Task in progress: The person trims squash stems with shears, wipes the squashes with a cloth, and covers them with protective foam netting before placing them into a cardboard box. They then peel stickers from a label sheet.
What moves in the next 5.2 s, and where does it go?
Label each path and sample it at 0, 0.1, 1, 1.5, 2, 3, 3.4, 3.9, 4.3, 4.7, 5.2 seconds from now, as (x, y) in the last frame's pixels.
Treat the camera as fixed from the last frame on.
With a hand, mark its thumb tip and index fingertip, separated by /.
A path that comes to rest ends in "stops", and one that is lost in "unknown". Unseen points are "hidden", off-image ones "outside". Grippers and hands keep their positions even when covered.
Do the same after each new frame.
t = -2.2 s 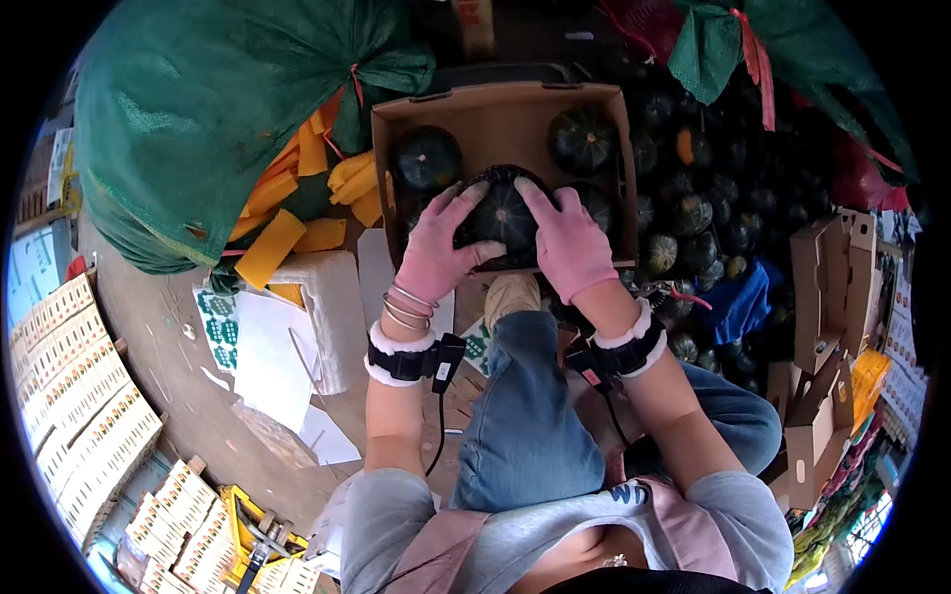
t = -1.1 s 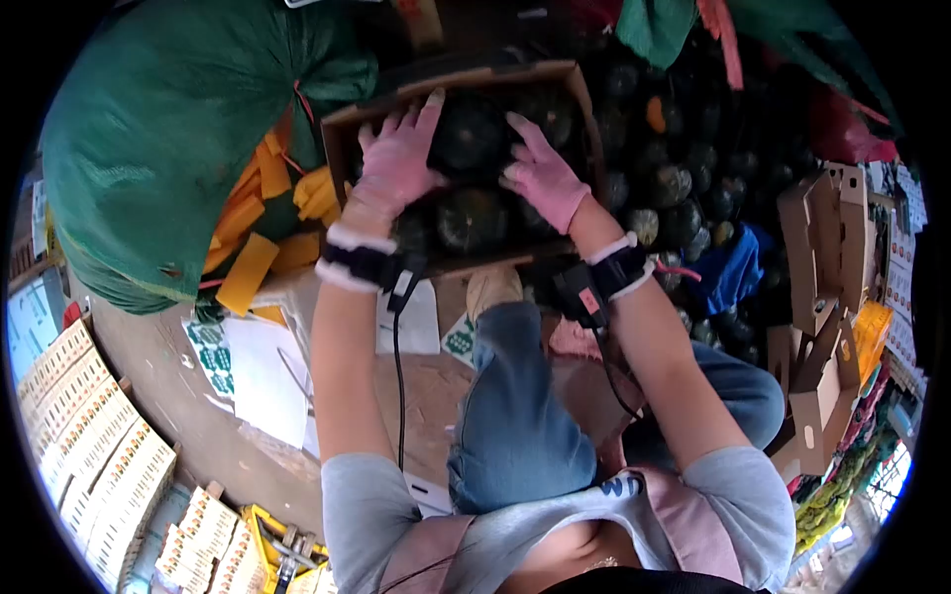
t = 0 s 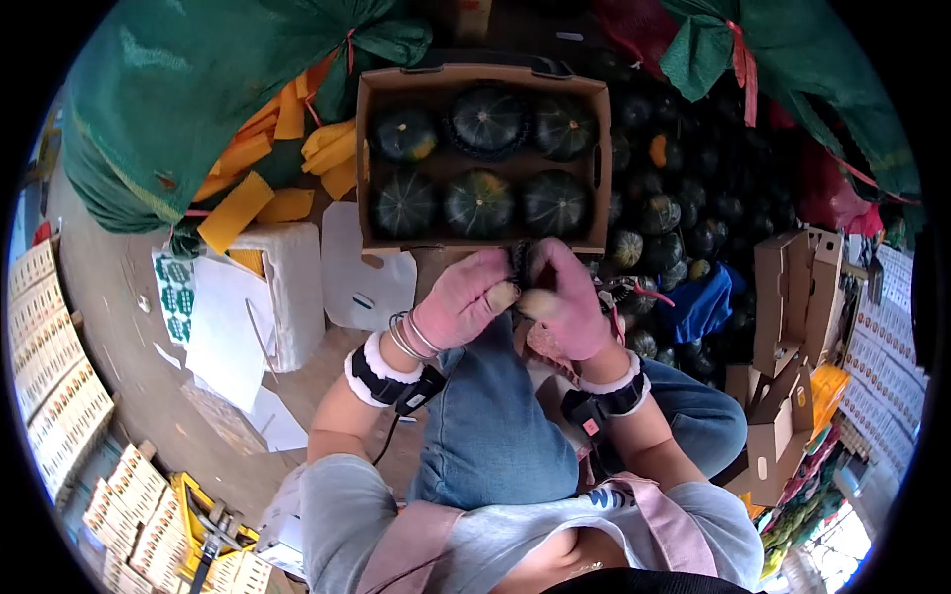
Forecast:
dark green striped squash: (556, 203) (556, 203) (556, 203) (556, 203) (533, 201) (485, 196) (575, 204) (567, 202) (560, 207) stops
green striped squash with orange patch: (478, 203) (478, 203) (478, 203) (478, 203) (478, 203) hidden hidden hidden (483, 200) (589, 204) (543, 170)
black foam net sleeve: (523, 267) (525, 263) (521, 305) (565, 268) (570, 205) (479, 231) (558, 244) (546, 226) stops
black foam net sleeve: hidden hidden hidden hidden hidden hidden hidden hidden (794, 108) (713, 199) (606, 242)
left hand: (520, 296)/(509, 291) (508, 294)/(497, 290) (504, 321)/(499, 299) (541, 244)/(543, 230) (563, 166)/(554, 154) (450, 178)/(452, 159) (541, 249)/(549, 157) (513, 230)/(543, 164) (498, 234)/(481, 160) (589, 237)/(602, 192) (605, 270)/(590, 249)
right hand: (519, 287)/(536, 282) (513, 288)/(534, 267) (526, 296)/(512, 277) (622, 252)/(616, 228) (572, 241)/(582, 185) (525, 192)/(527, 177) (627, 205)/(625, 198) (612, 205)/(613, 182) (820, 97)/(810, 104) (695, 211)/(714, 186) (600, 285)/(604, 242)

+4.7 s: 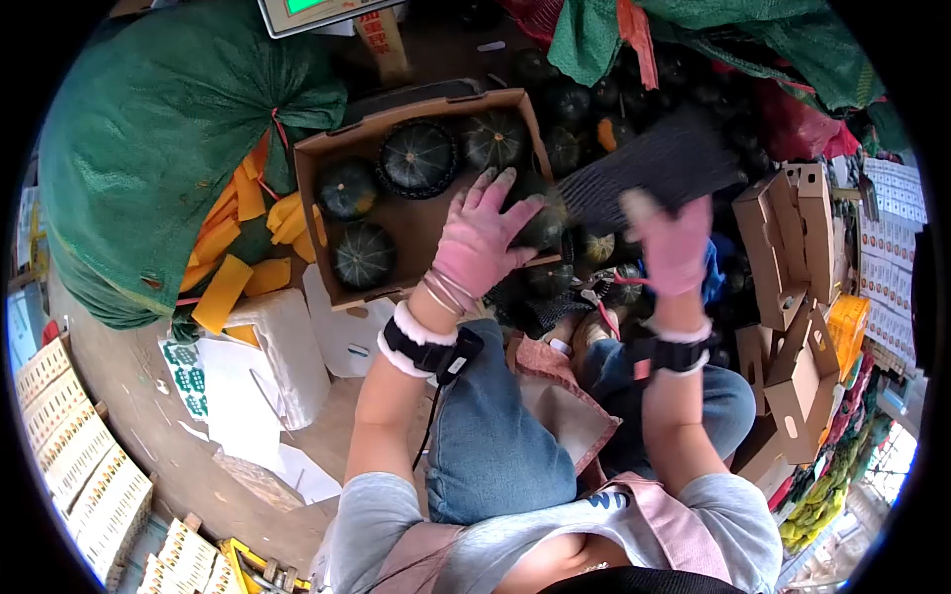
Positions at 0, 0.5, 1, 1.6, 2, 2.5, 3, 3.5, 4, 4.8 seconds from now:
green striped squash with orange patch: (532, 215) (481, 193) (481, 193) (481, 193) (481, 193) (494, 213) (497, 218) (487, 220) (464, 240) (419, 232)
black foam net sleeve: (648, 175) (539, 256) (517, 297) (481, 328) (436, 304) (470, 203) (489, 244) (478, 252) (450, 275) (394, 255)
left hand: (534, 250)/(532, 203) (538, 286)/(522, 267) (456, 290)/(478, 284) (481, 349)/(482, 321) (411, 262)/(441, 247) (454, 198)/(449, 190) (449, 184)/(445, 178) (467, 214)/(463, 187) (446, 287)/(437, 177) (394, 276)/(368, 217)
right hand: (631, 194)/(647, 161) (536, 302)/(538, 255) (543, 307)/(522, 292) (497, 312)/(500, 292) (518, 283)/(491, 275) (518, 179)/(524, 161) (549, 169)/(547, 159) (525, 220)/(507, 188) (525, 219)/(525, 192) (573, 270)/(597, 252)

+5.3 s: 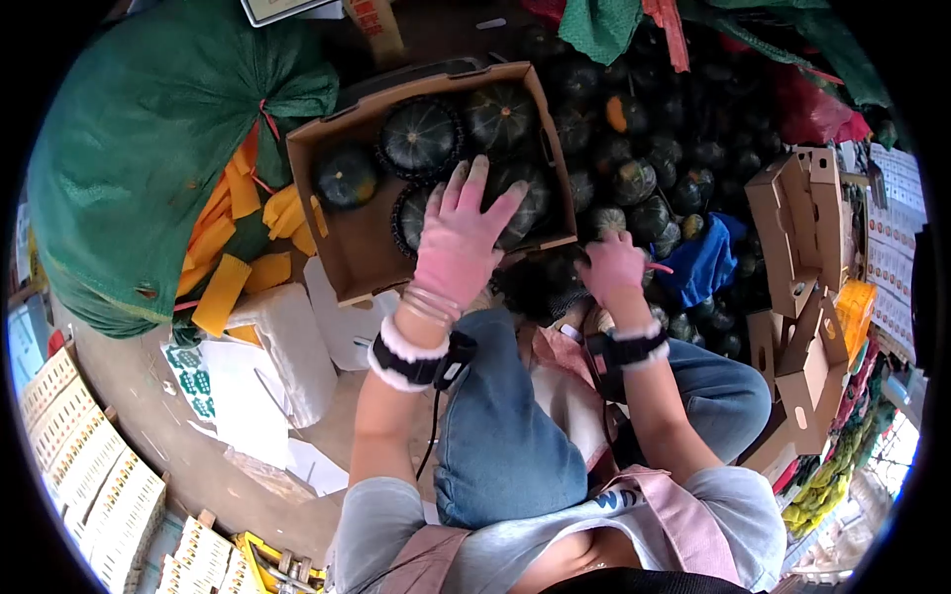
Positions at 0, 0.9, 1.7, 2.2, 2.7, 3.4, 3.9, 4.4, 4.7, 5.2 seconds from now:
dark green striped squash: (513, 203) (464, 222) (464, 222) (464, 222) (431, 230) (426, 232) (410, 241) (355, 246) (357, 242) (373, 241)
black foam net sleeve: (572, 275) (524, 267) (545, 346) (509, 292) (445, 250) (429, 197) (427, 279) (365, 280) (366, 277) (387, 272)
left hand: (508, 246)/(516, 195) (497, 300)/(494, 275) (515, 378)/(509, 352) (466, 292)/(470, 271) (403, 237)/(396, 220) (438, 261)/(406, 210) (412, 291)/(384, 198) (342, 283)/(346, 204) (343, 275)/(354, 204) (350, 275)/(367, 209)
right hand: (578, 262)/(590, 253) (546, 289)/(561, 253) (511, 330)/(521, 315) (571, 263)/(553, 249) (480, 226)/(480, 208) (475, 243)/(468, 212) (459, 261)/(462, 200) (413, 269)/(401, 247) (429, 246)/(414, 236) (480, 251)/(446, 249)

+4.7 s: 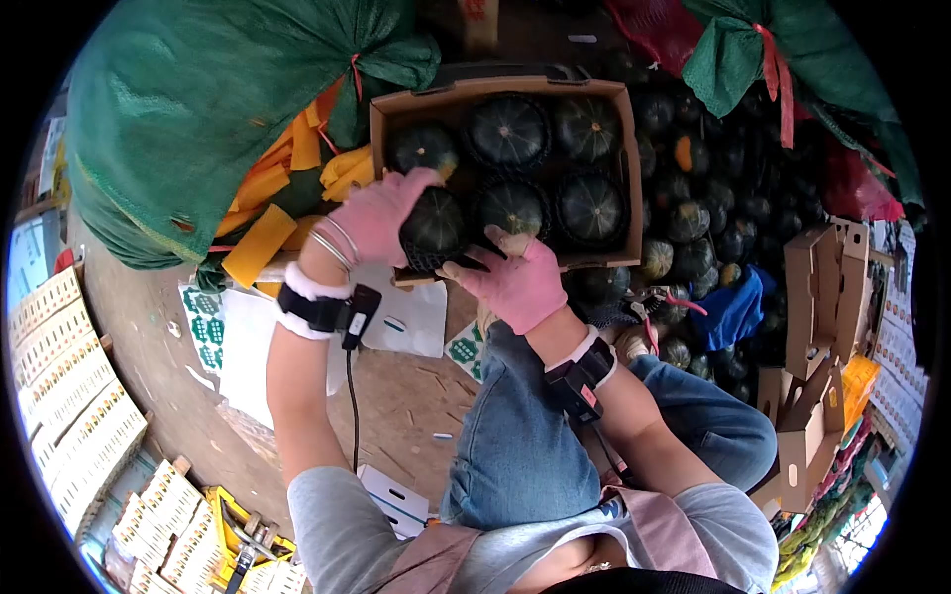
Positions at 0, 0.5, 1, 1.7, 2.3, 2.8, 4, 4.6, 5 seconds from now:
dark green squash with small orange spot: (423, 151) (423, 151) (434, 145) (549, 193) (549, 193) (549, 193) (511, 231) (523, 224) (526, 220)
black foam net sleeve: hidden hidden (611, 324) (638, 293) (596, 273) (606, 319) (511, 229) (516, 196) (523, 183)
left hand: (404, 251)/(431, 182) (404, 252)/(438, 190) (449, 169)/(436, 104) (640, 336)/(615, 306) (584, 288)/(590, 276) (593, 319)/(587, 294) (481, 215)/(477, 203) (472, 185)/(456, 176) (514, 247)/(508, 195)
right hand: (505, 241)/(486, 228) (563, 258)/(527, 249) (624, 325)/(639, 299) (639, 324)/(655, 318) (635, 273)/(642, 246) (591, 299)/(596, 270) (550, 224)/(553, 206) (566, 170)/(597, 161) (571, 237)/(552, 198)

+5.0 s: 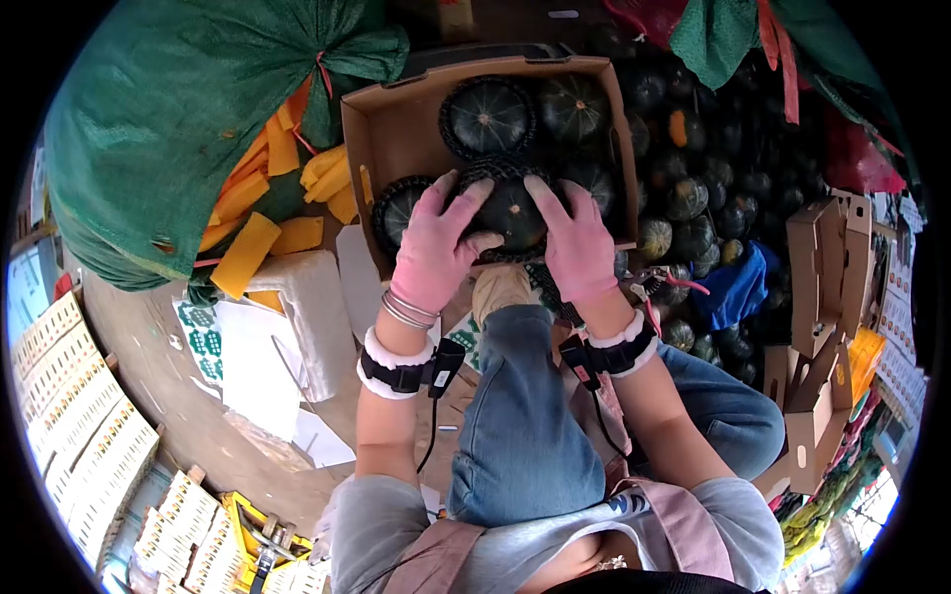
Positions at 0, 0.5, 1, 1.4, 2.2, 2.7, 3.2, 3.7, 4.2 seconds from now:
dark green squash with small orange spot: (508, 211) (512, 200) (482, 209) (404, 134) (411, 138) (404, 133) stops
olive green ribbed squash: (572, 108) (572, 108) (572, 108) (572, 108) (569, 108) (501, 165) (521, 174) stops
black foam net sleeve: (502, 171) (511, 245) (478, 256) (395, 172) (439, 155) (403, 168) stops
black foam net sleeve: hidden hidden hidden hidden (562, 289) (576, 301) (591, 297) (603, 237) (610, 300)
left hand: (498, 239)/(487, 185) (505, 247)/(471, 162) (466, 253)/(448, 149) (377, 165)/(384, 89) (434, 156)/(436, 115) (555, 292)/(573, 281) (588, 304)/(581, 279) (587, 294)/(586, 261) (586, 294)/(588, 274)
right hand: (559, 223)/(536, 184) (560, 200)/(529, 156) (541, 201)/(554, 156) (452, 164)/(452, 149) (556, 138)/(551, 75) (522, 200)/(474, 158) (560, 321)/(596, 315) (631, 271)/(648, 262) (632, 299)/(624, 277)

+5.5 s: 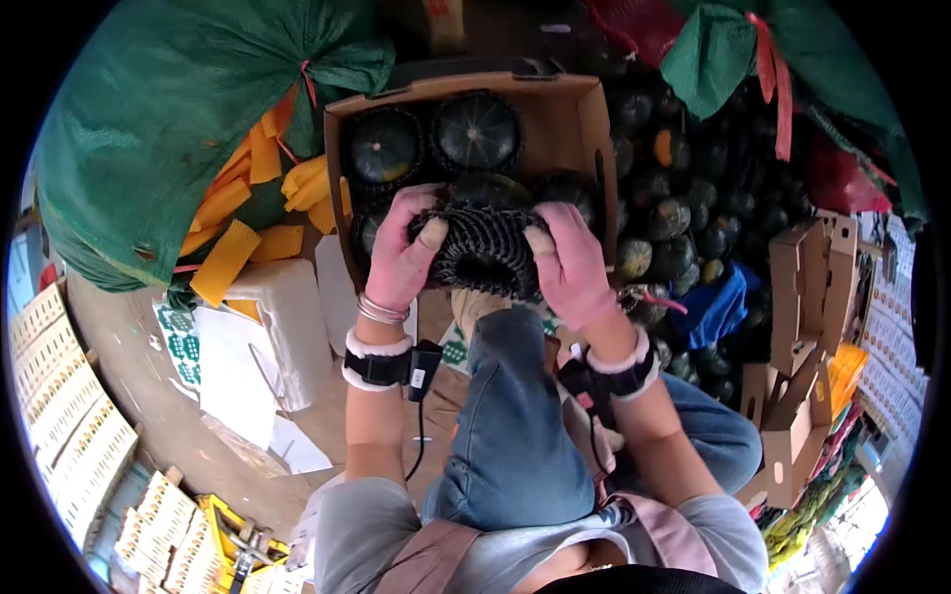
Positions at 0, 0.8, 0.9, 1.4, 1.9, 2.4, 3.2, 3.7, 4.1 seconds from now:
olive green ribbed squash: (487, 203) (481, 230) (485, 231) (477, 221) (477, 221) (589, 135) (553, 125) stops
black foam net sleeve: (483, 249) (483, 267) (476, 193) (482, 266) (480, 267) (589, 138) (521, 136) (557, 165) (557, 165)
left hand: (446, 222)/(442, 204) (431, 198)/(414, 179) (471, 249)/(463, 201) (470, 270)/(436, 180) (470, 281)/(433, 186) (536, 182)/(532, 110) (512, 164)/(507, 100) (451, 362)/(433, 349) (454, 361)/(445, 349)
right hand: (532, 232)/(536, 210) (533, 201)/(544, 175) (522, 249)/(509, 201) (529, 231)/(507, 177) (531, 228)/(507, 174) (551, 174)/(624, 102) (528, 155)/(526, 98) (549, 347)/(559, 329) (561, 365)/(569, 357)

